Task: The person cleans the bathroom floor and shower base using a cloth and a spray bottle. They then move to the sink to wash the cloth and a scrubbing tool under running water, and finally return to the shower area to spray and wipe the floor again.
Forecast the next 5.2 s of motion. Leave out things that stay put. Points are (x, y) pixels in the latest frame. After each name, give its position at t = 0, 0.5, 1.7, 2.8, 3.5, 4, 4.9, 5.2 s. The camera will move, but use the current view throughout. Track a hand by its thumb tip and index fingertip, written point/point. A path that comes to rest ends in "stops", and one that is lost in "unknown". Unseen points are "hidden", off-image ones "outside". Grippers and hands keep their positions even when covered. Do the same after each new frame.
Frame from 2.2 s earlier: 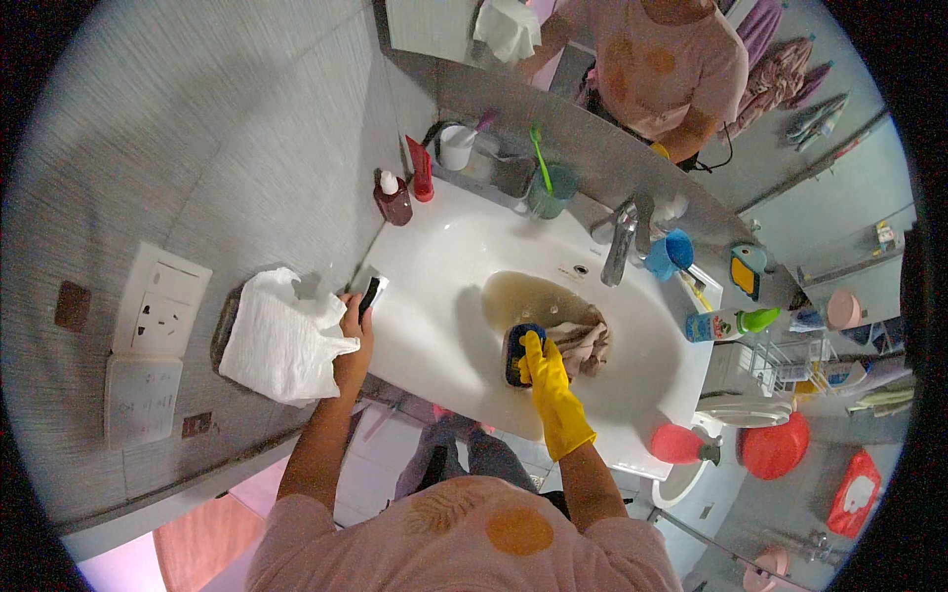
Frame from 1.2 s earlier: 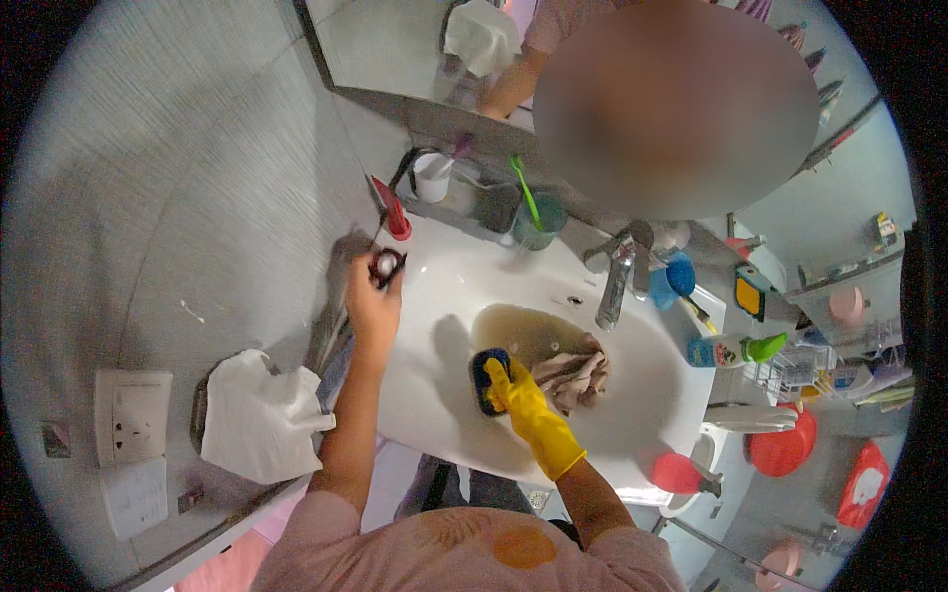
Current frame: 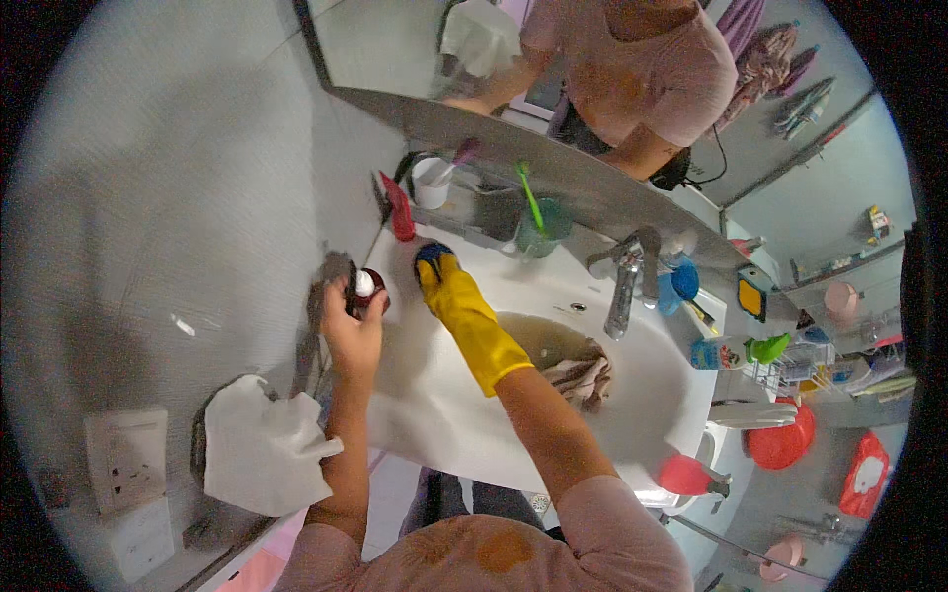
blue-handled scrubbing pad: (432, 263) (522, 342) (511, 414) (603, 325) (665, 379) (630, 432) (631, 470) (571, 453)
dark red pump bottle: (366, 289) (362, 269) stops
black comb: (351, 286) (340, 247) (409, 425) (403, 424) (401, 421) (405, 423) stops
left hand: (382, 292)/(353, 276) (379, 272)/(349, 251) (433, 429)/(437, 412) (430, 428)/(433, 414) (429, 424)/(431, 412) (430, 423)/(433, 412) (434, 417)/(436, 408) (436, 416)/(437, 408)
right hand: (430, 263)/(450, 258) (510, 341)/(523, 337) (508, 404)/(518, 404) (590, 343)/(593, 332) (644, 381)/(650, 380) (612, 432)/(612, 423) (621, 453)/(617, 459) (589, 439)/(579, 447)

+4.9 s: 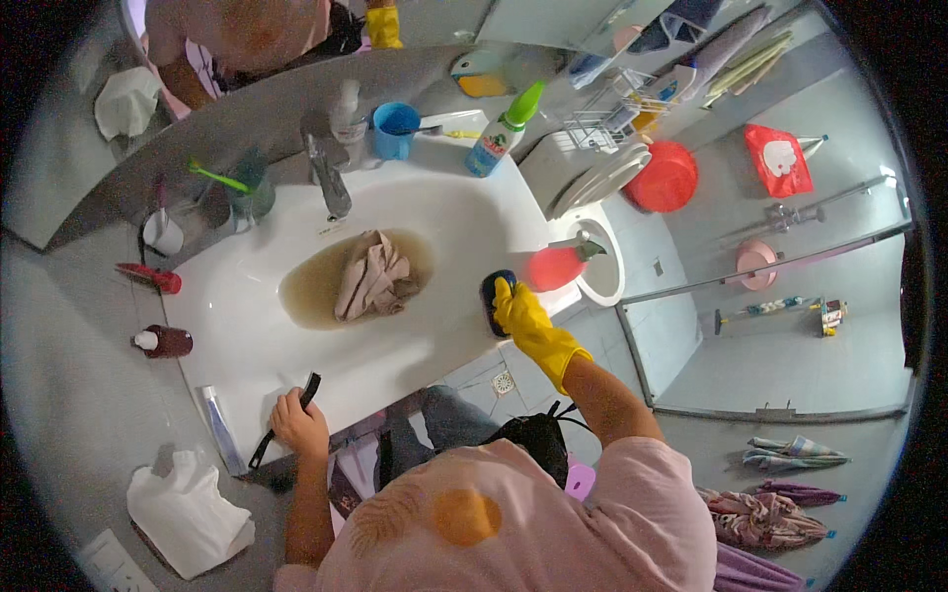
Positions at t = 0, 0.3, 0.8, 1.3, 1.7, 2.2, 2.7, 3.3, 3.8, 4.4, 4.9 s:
blue-handled scrubbing pad: (498, 300) (422, 332) (406, 308) (425, 286) (412, 323) (416, 342) (403, 336) (422, 267) (365, 247) (366, 257) (374, 261)
black comb: (287, 419) (287, 417) (277, 370) (274, 407) (262, 440) (266, 422) (269, 435) stops
left hand: (302, 399)/(297, 391) (303, 397)/(298, 390) (283, 385)/(277, 377) (278, 411)/(272, 406) (273, 416)/(259, 403) (274, 409)/(259, 399) (319, 366)/(304, 341) (313, 218)/(319, 218) (297, 183)/(304, 182) (342, 228)/(368, 230) (344, 229)/(367, 237)
right hand: (472, 296)/(478, 303) (421, 309)/(429, 321) (415, 332)/(415, 318) (418, 321)/(410, 308) (426, 348)/(420, 342) (389, 360)/(374, 322) (415, 376)/(394, 342) (421, 267)/(423, 251) (366, 224)/(362, 233) (367, 238)/(373, 233) (370, 240)/(373, 233)

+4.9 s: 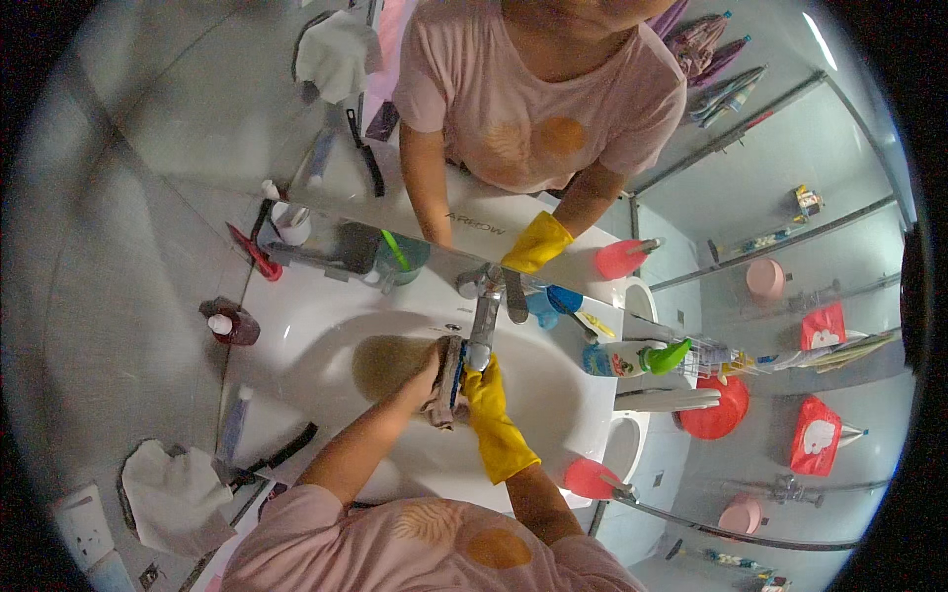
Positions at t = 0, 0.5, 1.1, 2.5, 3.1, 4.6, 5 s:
blue-handled scrubbing pad: (455, 379) (448, 370) (476, 365) (500, 400) (465, 429) (495, 424) (471, 426)
left hand: (448, 333)/(462, 353) (448, 330)/(462, 340) (464, 344)/(473, 351) (448, 364)/(449, 357) (484, 372)/(489, 399) (488, 378)/(497, 380) (469, 384)/(483, 378)
right hand: (465, 363)/(470, 353) (466, 357)/(470, 350) (493, 345)/(491, 337) (512, 407)/(517, 392) (495, 453)/(495, 439) (543, 406)/(530, 397) (513, 437)/(540, 425)

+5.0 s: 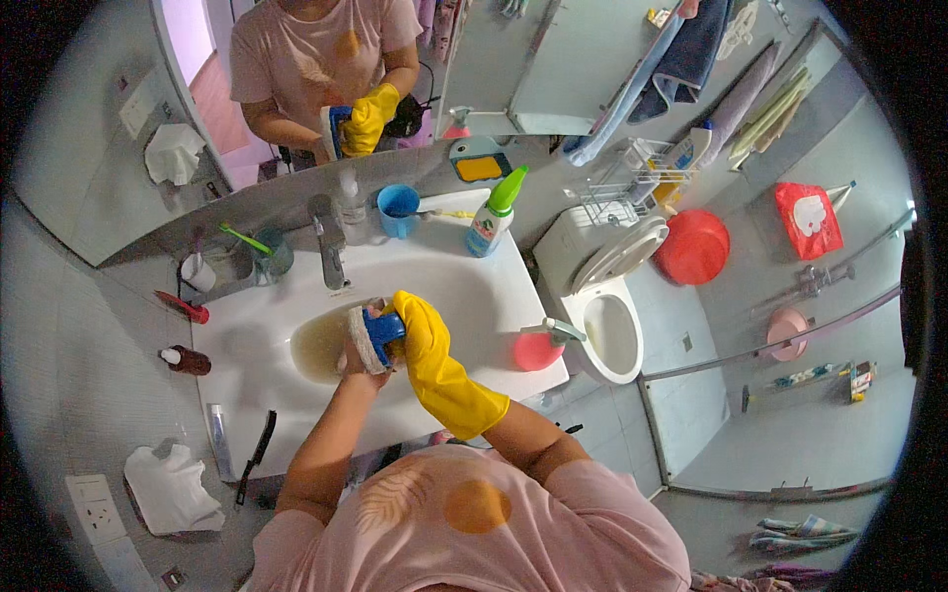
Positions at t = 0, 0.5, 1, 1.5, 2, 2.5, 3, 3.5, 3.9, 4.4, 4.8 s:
blue-handled scrubbing pad: (375, 337) (402, 337) (405, 321) (363, 299) (379, 274) (523, 247) (605, 234) (581, 211) (579, 214) (564, 215) (570, 219)
left hand: (369, 310)/(385, 303) (366, 309)/(378, 317) (398, 337)/(380, 287) (383, 312)/(351, 266) (389, 279)/(364, 254) (520, 269)/(522, 213) (608, 245)/(596, 204) (589, 223)/(571, 198) (584, 226)/(567, 203) (571, 225)/(553, 203) (581, 229)/(561, 207)
right hand: (396, 323)/(402, 298) (426, 288)/(416, 301) (434, 291)/(414, 301) (517, 375)/(499, 370) (641, 439)/(625, 431) (648, 400)/(633, 396) (653, 338)/(637, 337) (658, 289)/(645, 294) (640, 264)/(631, 265) (613, 204)/(607, 203) (613, 207)/(608, 204)

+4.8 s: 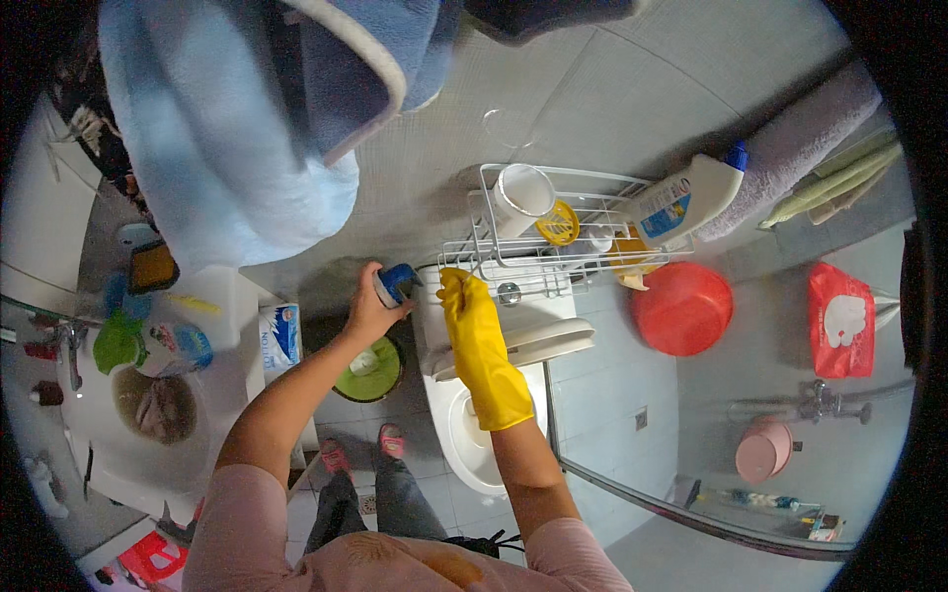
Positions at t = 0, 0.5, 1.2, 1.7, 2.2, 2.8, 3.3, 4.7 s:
blue-handled scrubbing pad: (394, 286) (402, 320) hidden hidden (407, 273) (412, 272) (422, 274) (404, 265)
left hand: (413, 303)/(383, 263) (401, 341)/(406, 291) (411, 323)/(436, 288) (403, 329)/(427, 288) (409, 296)/(398, 251) (423, 292)/(397, 250) (424, 295)/(408, 255) (411, 283)/(385, 245)
right hand: (458, 285)/(454, 276) (620, 278)/(618, 278) (589, 270)/(588, 268) (580, 278)/(578, 273) (602, 285)/(598, 279) (603, 302)/(597, 295) stops

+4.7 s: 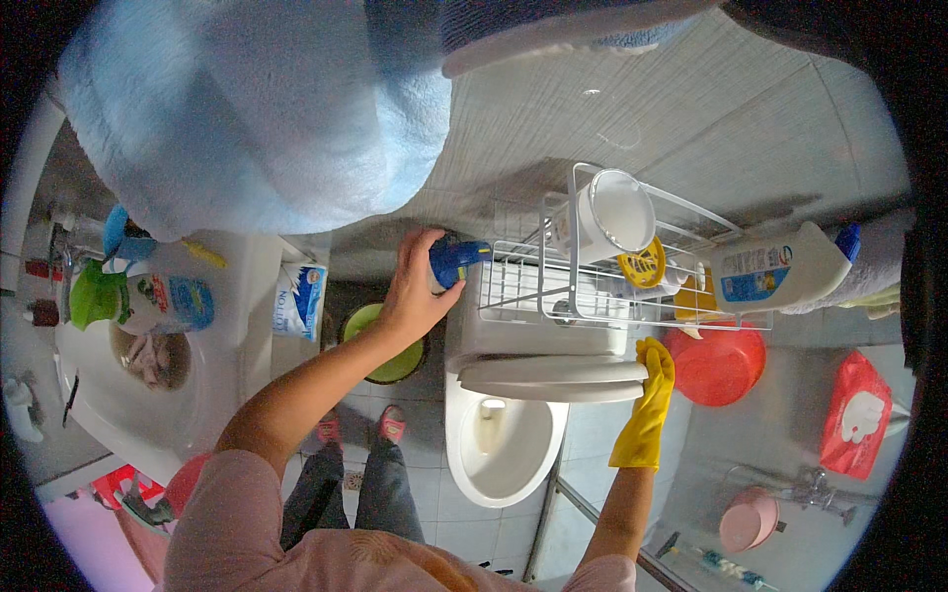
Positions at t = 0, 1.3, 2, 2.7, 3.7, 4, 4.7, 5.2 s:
blue-handled scrubbing pad: (455, 260) (480, 267) stops
left hand: (458, 281)/(438, 231) (471, 287)/(467, 232) (412, 359)/(402, 331) (395, 471)/(394, 452) (199, 528)/(193, 515) (183, 502)/(179, 487) (193, 516)/(189, 502) (125, 475)/(125, 466)
right hand: (654, 350)/(650, 341) (654, 352)/(651, 342) (658, 385)/(663, 366) (441, 495)/(428, 481) (329, 577)/(335, 556) outside (196, 503)/(186, 458) (233, 543)/(239, 516)

